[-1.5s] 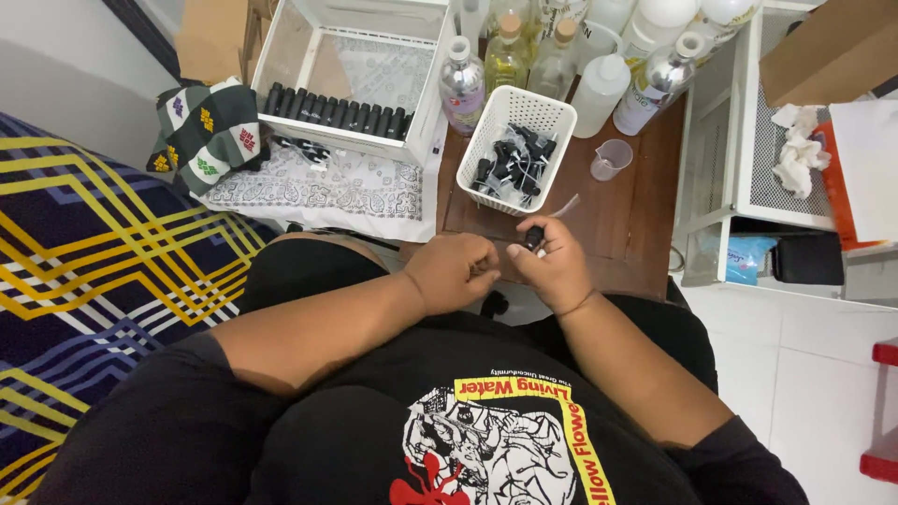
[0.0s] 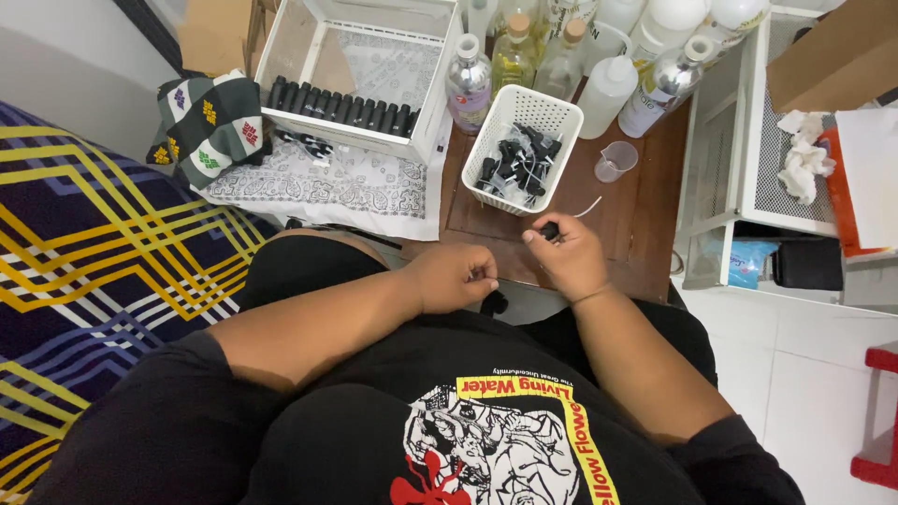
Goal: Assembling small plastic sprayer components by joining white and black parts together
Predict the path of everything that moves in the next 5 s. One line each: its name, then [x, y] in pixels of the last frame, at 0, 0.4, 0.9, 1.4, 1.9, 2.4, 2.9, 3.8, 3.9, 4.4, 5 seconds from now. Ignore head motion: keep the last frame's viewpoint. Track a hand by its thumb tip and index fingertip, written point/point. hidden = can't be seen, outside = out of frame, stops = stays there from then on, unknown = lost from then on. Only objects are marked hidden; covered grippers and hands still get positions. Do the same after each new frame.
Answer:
black sprayer pump head: [549, 230] [546, 231] [497, 280] [484, 268] stops
thin white dip tube: [586, 209] [587, 207] [506, 231] [506, 233] [519, 230] [527, 242] [515, 243] [525, 238] [519, 237] [525, 236] [519, 250]
small white tissue wad: hidden hidden [506, 285] [516, 252] [491, 251] [492, 259] [525, 236] [491, 260] [508, 252] [495, 256] [541, 239]
left hand: [494, 285]/[489, 279] [494, 279]/[490, 277] [499, 270]/[493, 271] [488, 264]/[493, 260] [479, 259]/[489, 265] [487, 268]/[492, 273] [482, 265]/[491, 267] [485, 262]/[491, 266] stops
right hand: [529, 233]/[537, 224] [525, 235]/[534, 225] [471, 301]/[471, 254] [519, 253]/[525, 241] [500, 263]/[497, 239] [496, 261]/[491, 250] [529, 238]/[527, 229] [494, 257]/[492, 250] [510, 248]/[508, 244] [497, 255]/[494, 250] [539, 234]/[542, 231]

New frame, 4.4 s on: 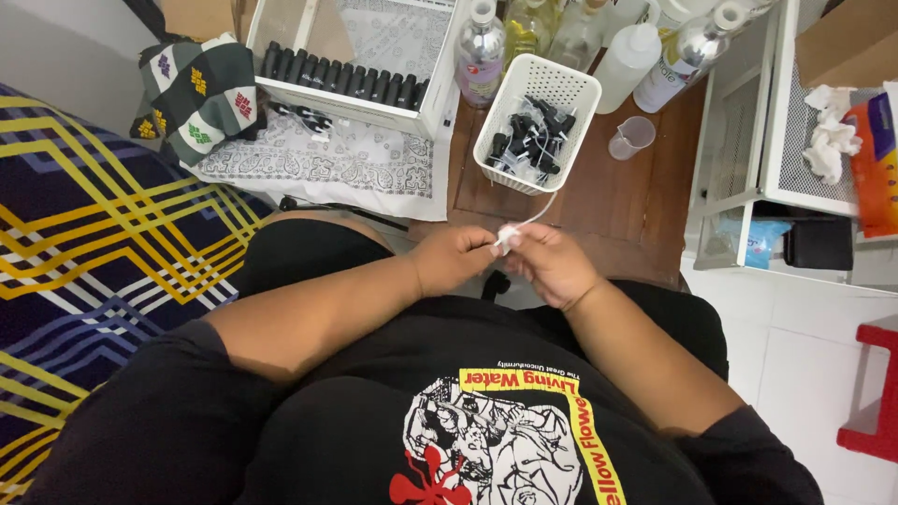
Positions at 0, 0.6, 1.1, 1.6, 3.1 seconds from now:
black sprayer pump head: [495, 251] [499, 251] [473, 231] [499, 247] [470, 223]
thin white dip tube: [537, 216] [530, 231] [496, 187] [548, 222] [571, 201]
small white tissue wad: [505, 237] [552, 219] [559, 221] hidden hidden
left hand: [496, 246]/[500, 249] [502, 249]/[506, 253] [475, 214]/[490, 216] [503, 251]/[499, 250] [464, 218]/[471, 219]
right hand: [508, 236]/[504, 231] [550, 214]/[554, 211] [558, 217]/[557, 204] [527, 221]/[515, 236] [563, 192]/[569, 210]

